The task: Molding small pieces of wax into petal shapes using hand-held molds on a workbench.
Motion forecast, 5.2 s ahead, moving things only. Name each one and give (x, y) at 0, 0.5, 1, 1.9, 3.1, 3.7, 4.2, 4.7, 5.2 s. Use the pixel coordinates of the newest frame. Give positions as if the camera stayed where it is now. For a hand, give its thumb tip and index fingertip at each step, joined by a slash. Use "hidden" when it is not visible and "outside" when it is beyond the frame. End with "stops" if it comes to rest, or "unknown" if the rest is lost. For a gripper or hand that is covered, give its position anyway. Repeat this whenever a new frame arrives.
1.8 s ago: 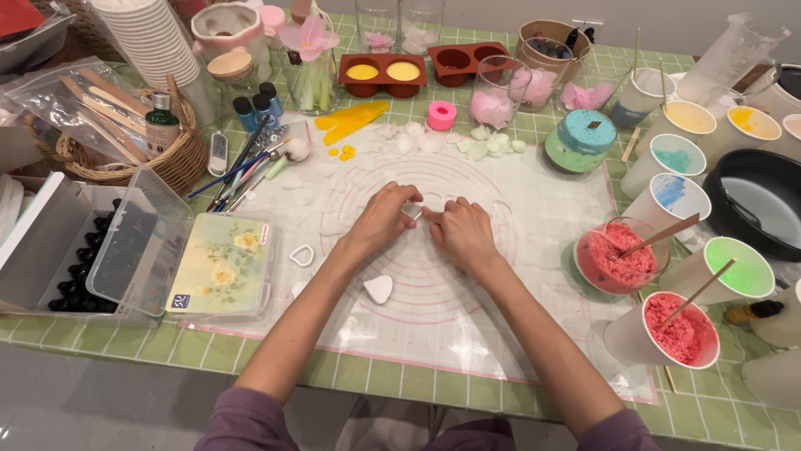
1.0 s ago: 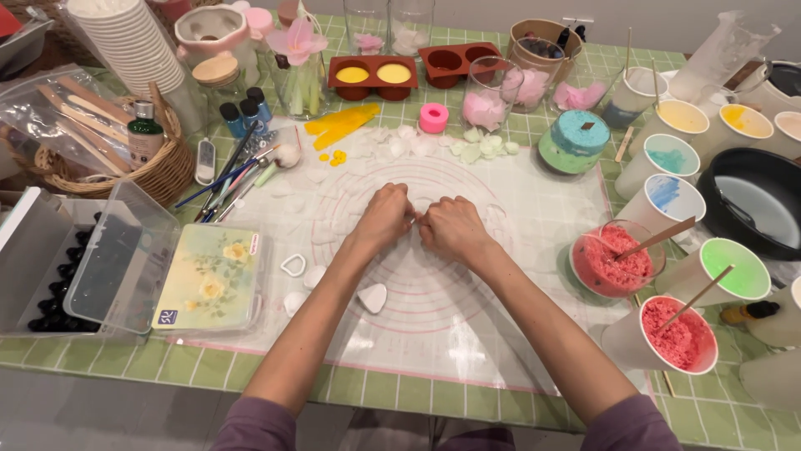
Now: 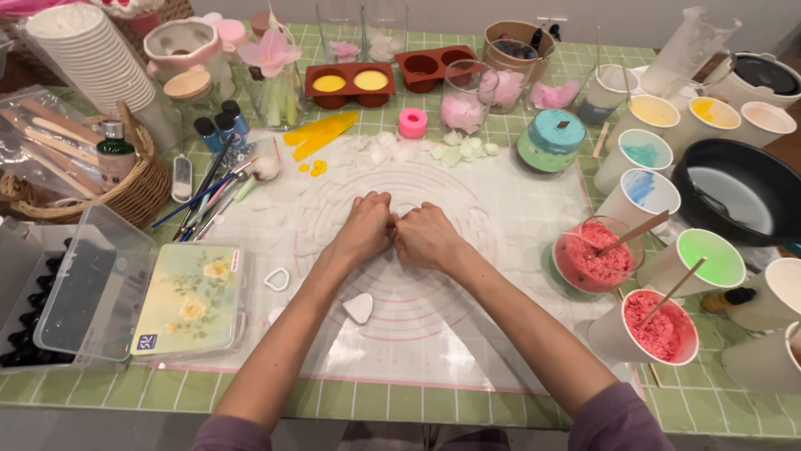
white petal-shaped outline cutter: hidden (390, 225) (392, 222) (387, 206) (362, 182) (435, 207) (434, 213) stops
thin white wax petal: hidden hidden hidden hidden (363, 182) (435, 207) stops
left hand: (389, 226)/(387, 227) (386, 239)/(393, 219) (389, 236)/(393, 216) (387, 227)/(394, 211) (357, 181)/(361, 174) (441, 223)/(433, 197) (438, 230)/(439, 197) (435, 223)/(437, 198) (437, 227)/(431, 202)
right hand: (405, 241)/(408, 239) (414, 266)/(395, 254) (415, 268)/(397, 255) (416, 261)/(399, 240) (388, 249)/(408, 219) (451, 212)/(438, 198) (448, 214)/(436, 210) (452, 208)/(439, 214) (446, 211)/(436, 217)

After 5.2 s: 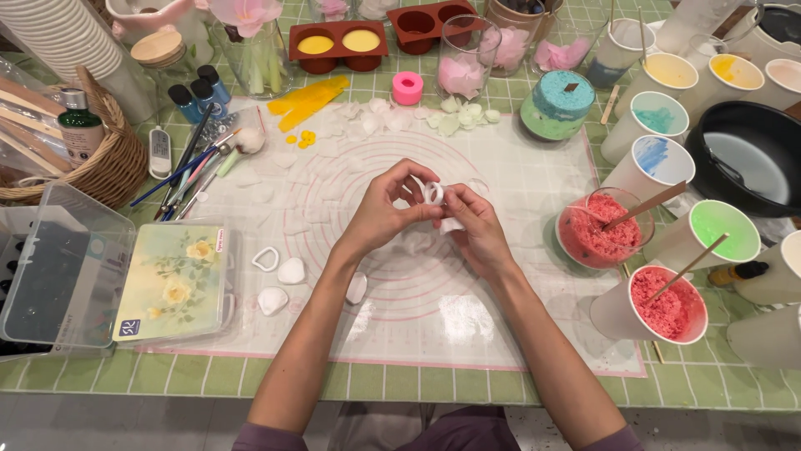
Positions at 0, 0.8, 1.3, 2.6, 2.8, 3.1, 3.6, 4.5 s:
white petal-shaped outline cutter: (432, 194) (399, 306) stops
white petal press mold half: (451, 225) (461, 223) hidden (445, 210) (438, 213) (434, 216) (429, 218) (437, 213)
thin white wax petal: (434, 194) (449, 199) (438, 211) (440, 209) (437, 212) (433, 214) (428, 213) (437, 212)
left hand: (441, 213)/(435, 184) (414, 292)/(418, 288) (432, 208)/(431, 213) (432, 211)/(426, 209) (431, 212)/(424, 212) (427, 212)/(419, 214) (425, 214)/(414, 208) (345, 311)/(367, 286)
right hand: (451, 193)/(440, 199) (459, 198)/(453, 177) (448, 206)/(454, 192) (464, 194)/(439, 185) (450, 201)/(424, 192) (454, 197)/(420, 197) (434, 210)/(418, 198) (455, 201)/(429, 193)

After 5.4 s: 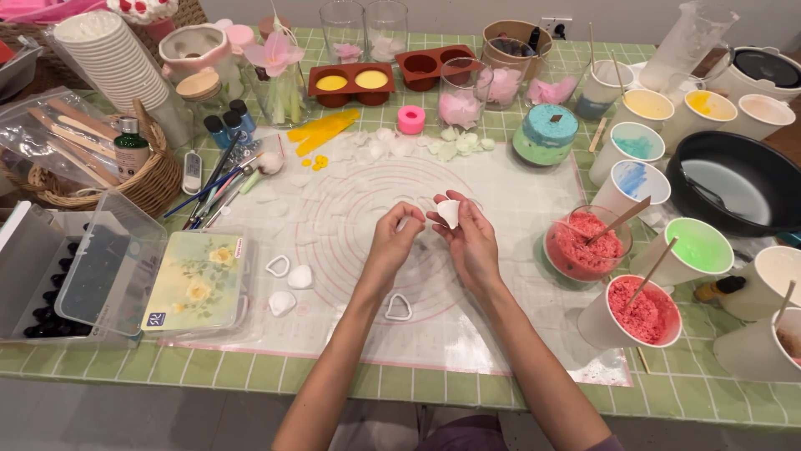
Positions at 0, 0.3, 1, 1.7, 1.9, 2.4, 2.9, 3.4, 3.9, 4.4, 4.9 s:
white petal press mold half: (402, 238) (419, 219) (412, 208) (401, 199) (405, 201) (413, 209) (415, 215) (417, 221) stops
thin white wax petal: (448, 210) (446, 210) (437, 203) (432, 210) (432, 212) (438, 213) (436, 209) stops
left hand: (421, 225)/(423, 220) (446, 219)/(437, 200) (437, 210)/(427, 196) (425, 202)/(424, 198) (430, 207)/(427, 201) (436, 206)/(430, 202) (408, 191)/(413, 182) (447, 225)/(435, 198) (452, 224)/(441, 198) (443, 220)/(431, 195) (450, 221)/(436, 198)
right hand: (468, 202)/(449, 193) (464, 203)/(446, 193) (447, 210)/(434, 188) (449, 211)/(431, 201) (447, 213)/(432, 202) (451, 207)/(433, 200) (453, 207)/(437, 196) (466, 203)/(446, 195) stops

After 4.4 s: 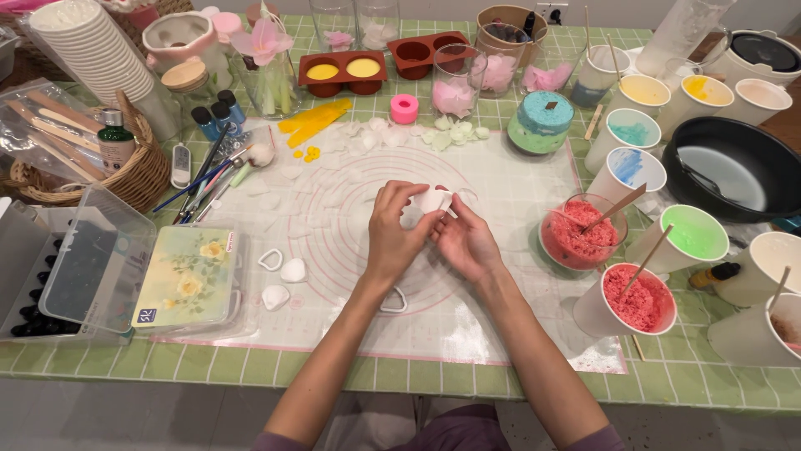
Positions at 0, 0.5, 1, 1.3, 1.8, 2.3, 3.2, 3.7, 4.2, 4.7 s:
white petal press mold half: (411, 215) (416, 218) (421, 218) (425, 219) (445, 204) (445, 205) (430, 201) (426, 204) (424, 210) (430, 210)
left hand: (438, 214)/(425, 189) (445, 215)/(431, 191) (450, 217)/(438, 191) (449, 223)/(437, 186) (448, 211)/(445, 186) (444, 209)/(443, 195) (430, 206)/(429, 188) (435, 224)/(429, 188) (422, 219)/(427, 196) (426, 220)/(427, 206)
right hand: (459, 197)/(439, 191) (462, 195)/(441, 187) (459, 196)/(435, 188) (452, 200)/(442, 179) (450, 209)/(456, 175) (450, 204)/(446, 192) (439, 203)/(432, 182) (438, 205)/(433, 177) (433, 209)/(425, 189) (445, 205)/(434, 189)

